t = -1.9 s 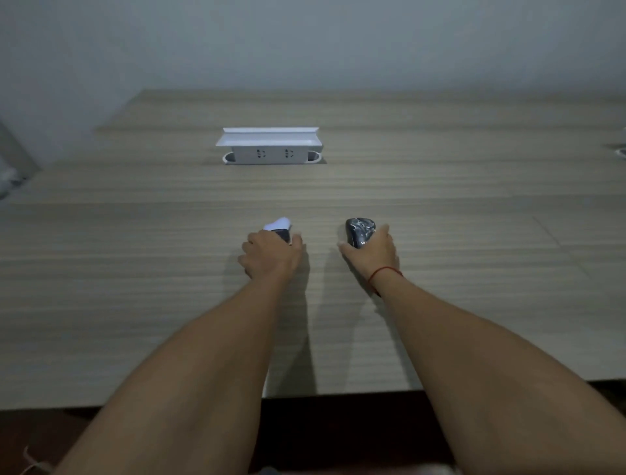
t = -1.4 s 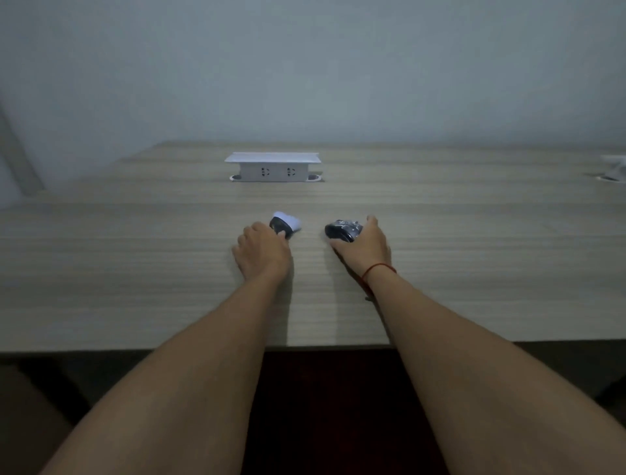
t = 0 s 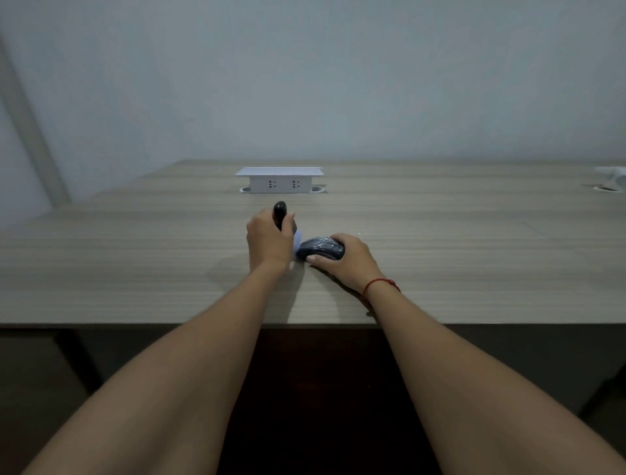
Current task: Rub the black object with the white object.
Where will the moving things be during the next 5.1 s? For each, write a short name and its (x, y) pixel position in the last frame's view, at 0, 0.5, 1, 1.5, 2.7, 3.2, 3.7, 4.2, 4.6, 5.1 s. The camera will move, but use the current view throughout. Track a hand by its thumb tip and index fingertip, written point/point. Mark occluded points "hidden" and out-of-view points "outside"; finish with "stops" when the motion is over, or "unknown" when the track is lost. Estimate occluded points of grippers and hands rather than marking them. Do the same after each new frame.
black-handled brush with white bristles: (289, 226) (290, 232) (293, 235) (301, 227) (285, 230) (273, 235) (292, 237) (302, 231) (307, 229) (302, 231)
left hand: (289, 209)/(282, 222) (291, 219)/(285, 230) (294, 223)/(288, 232) (302, 216)/(295, 224) (280, 215)/(272, 222) (269, 220)/(264, 231) (286, 221)/(281, 228) (299, 218)/(293, 225) (300, 212)/(294, 219) (299, 218)/(292, 222)
right hand: (305, 259)/(324, 244) (317, 254)/(334, 232) (315, 255)/(334, 236) (317, 256)/(332, 243) (314, 259)/(327, 231) (311, 261)/(321, 232) (316, 251)/(339, 232) (303, 258)/(333, 244) (303, 263)/(326, 249) (302, 261)/(330, 243)

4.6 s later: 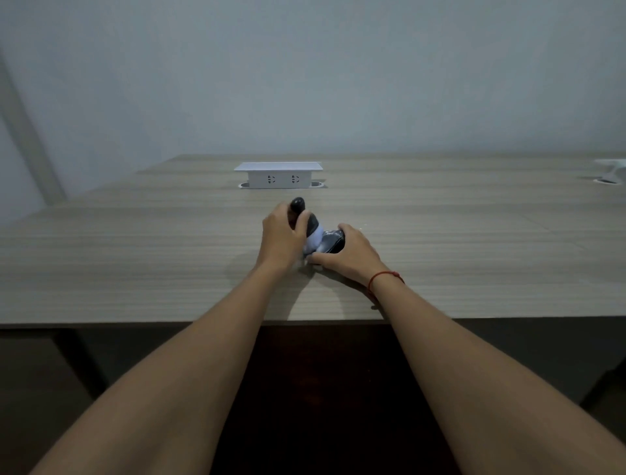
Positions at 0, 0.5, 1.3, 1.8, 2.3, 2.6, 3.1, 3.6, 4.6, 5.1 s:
black-handled brush with white bristles: (309, 224) (303, 227) (292, 222) (291, 231) (297, 227) (314, 227) (317, 226) (299, 230) (306, 232) (325, 220)
black computer mouse: (331, 243) (331, 243) (327, 246) (329, 245) (332, 243) (340, 241) (340, 241) (330, 243) (335, 240) (343, 241)
left hand: (302, 208)/(296, 215) (300, 213)/(293, 217) (284, 210)/(277, 216) (288, 220)/(280, 226) (291, 213)/(284, 222) (312, 211)/(302, 223) (314, 212)/(305, 220) (294, 220)/(290, 231) (304, 219)/(299, 232) (322, 204)/(314, 209)
right hand: (305, 259)/(328, 245) (304, 257)/(332, 238) (321, 257)/(339, 234) (323, 257)/(339, 236) (326, 253)/(337, 241) (321, 251)/(339, 246) (319, 250)/(340, 249) (311, 258)/(337, 248) (315, 254)/(334, 235) (321, 250)/(345, 226)

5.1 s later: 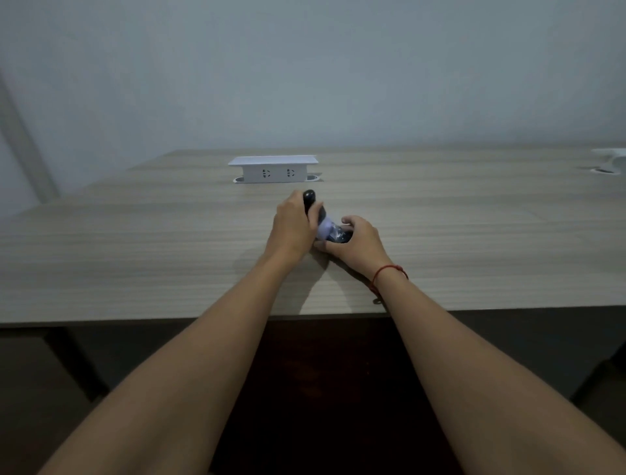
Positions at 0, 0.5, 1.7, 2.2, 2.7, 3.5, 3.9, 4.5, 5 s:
black-handled brush with white bristles: (319, 214) (314, 213) (297, 230) (300, 221) (293, 226) (299, 222) (300, 228) (316, 207) (310, 214)
black computer mouse: (338, 234) (327, 237) (334, 233) (325, 237) (324, 238) (329, 239) (326, 238) (330, 236) (330, 243)
left hand: (316, 197)/(308, 202) (313, 200)/(308, 203) (292, 217)/(287, 219) (298, 204)/(293, 209) (294, 207)/(283, 213) (297, 205)/(291, 213) (301, 211)/(291, 217) (312, 196)/(306, 203) (302, 192)/(299, 207)
right hand: (316, 244)/(340, 220) (313, 247)/(338, 218) (316, 226)/(344, 224) (309, 242)/(333, 220) (311, 243)/(328, 219) (304, 257)/(329, 232) (308, 253)/(326, 237) (308, 248)/(331, 244) (334, 229)/(332, 223)

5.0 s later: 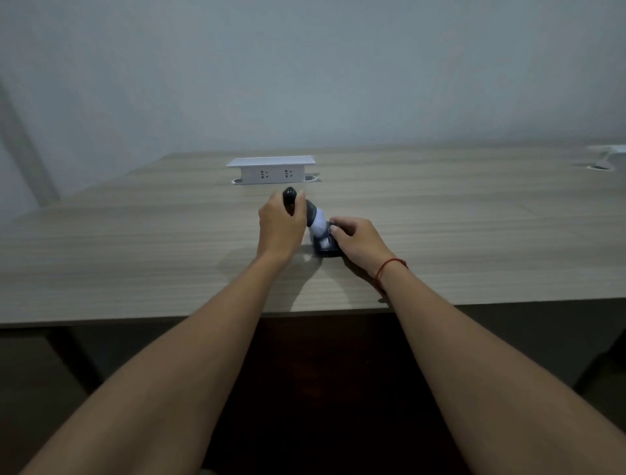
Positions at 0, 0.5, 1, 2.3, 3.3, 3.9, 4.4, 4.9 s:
black-handled brush with white bristles: (307, 213) (303, 230) (291, 227) (290, 217) (292, 228) (297, 225) (300, 214) (306, 207)
left hand: (299, 191)/(296, 206) (300, 208)/(293, 218) (289, 205)/(280, 217) (290, 202)/(282, 211) (295, 213)/(285, 221) (295, 202)/(287, 220) (298, 195)/(290, 212) (305, 188)/(297, 203)
right hand: (332, 228)/(329, 222) (326, 224)/(330, 219) (317, 224)/(329, 222) (310, 252)/(321, 222) (326, 232)/(330, 218) (303, 248)/(324, 224) (303, 248)/(330, 220) (302, 239)/(347, 213)

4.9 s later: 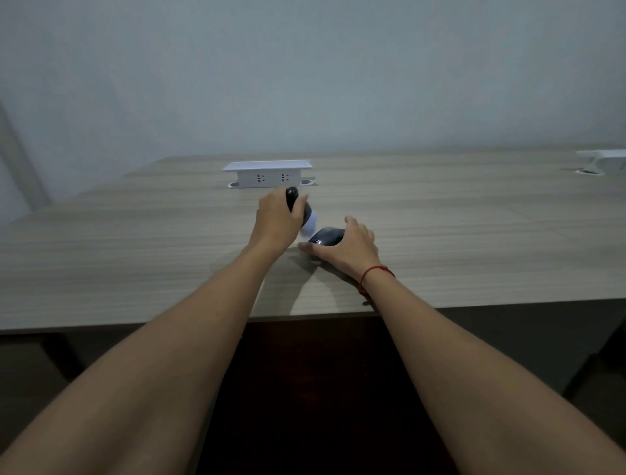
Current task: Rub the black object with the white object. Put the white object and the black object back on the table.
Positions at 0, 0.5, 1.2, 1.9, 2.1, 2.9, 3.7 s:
black-handled brush with white bristles: (304, 212) (319, 214) (317, 208) (299, 232) (316, 211) (295, 239) (296, 225)
black computer mouse: (328, 237) (329, 237) (328, 238) (328, 238) (332, 239) (330, 242) (332, 224)
left hand: (304, 192)/(295, 208) (321, 196)/(311, 211) (318, 191)/(310, 206) (302, 210)/(290, 229) (314, 190)/(302, 212) (289, 228)/(269, 236) (300, 226)/(294, 222)
right hand: (300, 244)/(344, 217) (309, 249)/(336, 214) (310, 249)/(339, 210) (308, 248)/(339, 210) (312, 250)/(340, 209) (320, 237)/(343, 212) (318, 227)/(333, 226)

